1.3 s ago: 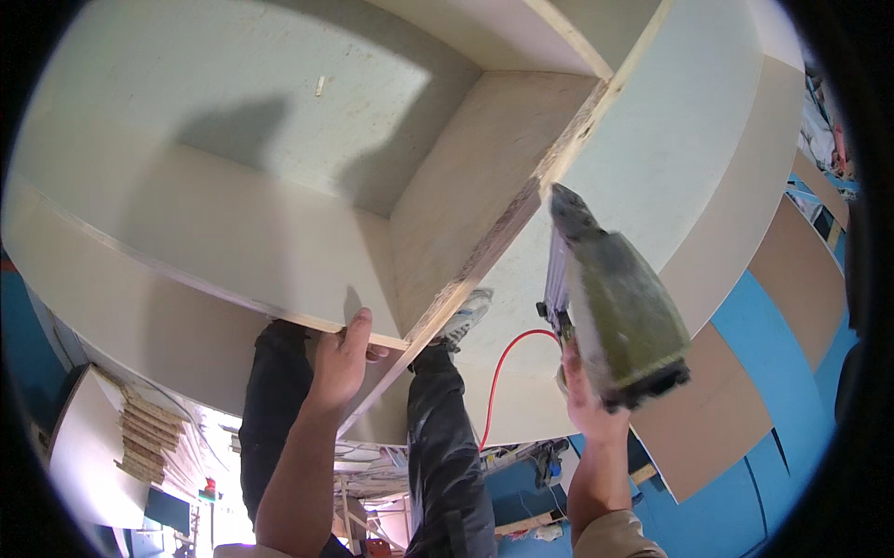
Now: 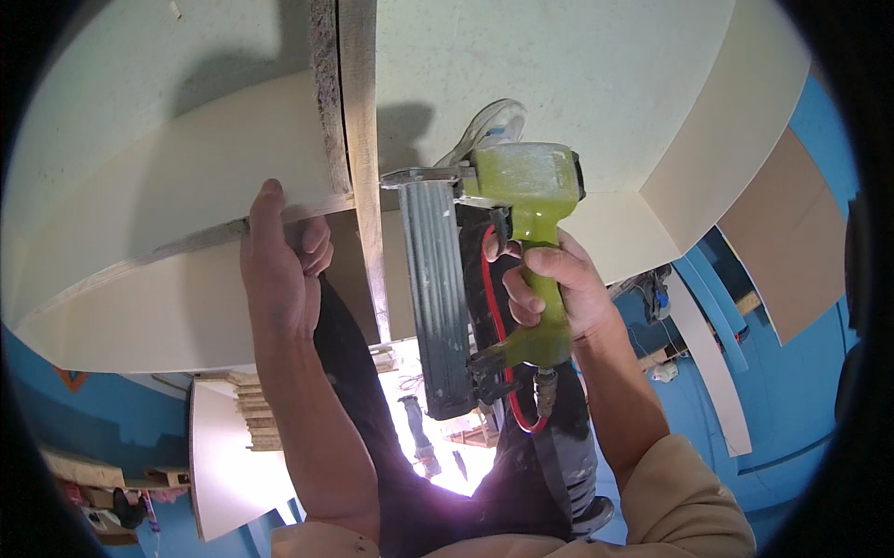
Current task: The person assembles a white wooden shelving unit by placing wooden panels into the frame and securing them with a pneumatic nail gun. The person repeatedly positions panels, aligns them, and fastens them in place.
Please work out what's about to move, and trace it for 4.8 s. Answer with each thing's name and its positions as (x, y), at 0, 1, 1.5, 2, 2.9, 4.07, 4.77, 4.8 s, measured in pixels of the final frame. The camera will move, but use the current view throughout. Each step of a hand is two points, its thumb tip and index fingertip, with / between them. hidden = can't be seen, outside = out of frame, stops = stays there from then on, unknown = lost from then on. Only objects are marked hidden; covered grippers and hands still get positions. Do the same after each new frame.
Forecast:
green pneumatic nail gun: (503, 251) (454, 121) (470, 120) (472, 123) (613, 190) hidden hidden hidden
small plywood board: (330, 98) (330, 98) (330, 98) (330, 98) outside (242, 450) (125, 428) (116, 419)
red air hose: (500, 328) (501, 260) (504, 259) (515, 272) (631, 335) hidden hidden hidden
left hand: (269, 181)/(304, 206) (175, 205)/(178, 187) (184, 204)/(188, 185) (182, 204)/(192, 183) (145, 28)/(134, 44) (245, 464)/(239, 454) (161, 468)/(153, 457) (156, 463)/(149, 452)
right hand: (538, 255)/(490, 245) (460, 97)/(430, 101) (463, 93)/(444, 92) (482, 103)/(456, 107) (626, 188)/(619, 180) unknown

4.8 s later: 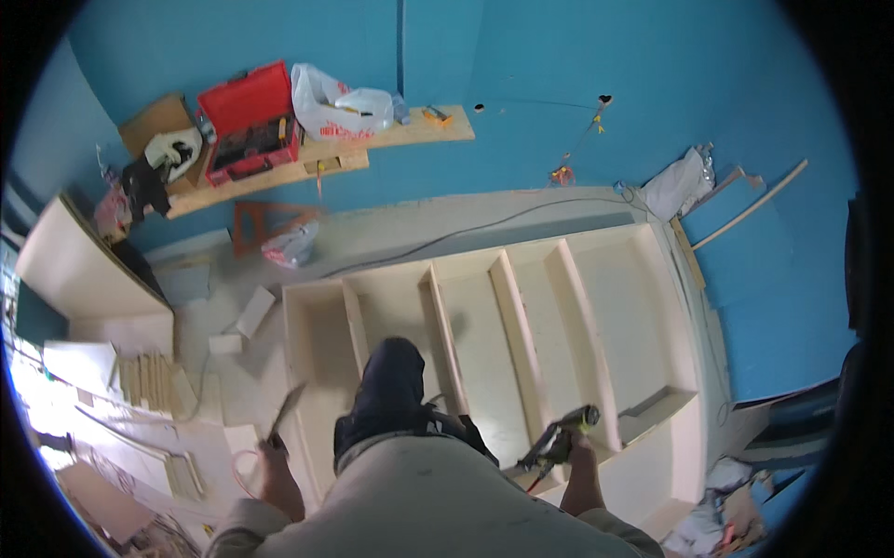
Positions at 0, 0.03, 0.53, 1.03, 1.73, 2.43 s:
green pneumatic nail gun: (559, 438) (569, 426) (630, 166) (480, 176) (473, 226) (454, 231)
small plywood board: (285, 413) (288, 404) (344, 328) (389, 302) (410, 297) (407, 282)
red air hose: (534, 484) (541, 478) (635, 323) (354, 342) (418, 354) (420, 359)
left hand: (263, 437)/(267, 430) (261, 428)/(266, 423) (332, 334)/(336, 334) (393, 299)/(397, 305) (416, 296)/(420, 299) (421, 273)/(415, 278)
right hand: (569, 429)/(564, 432) (577, 414)/(572, 417) (649, 183)/(648, 165) (491, 173)/(492, 168) (479, 222)/(477, 220) (460, 232)/(461, 232)

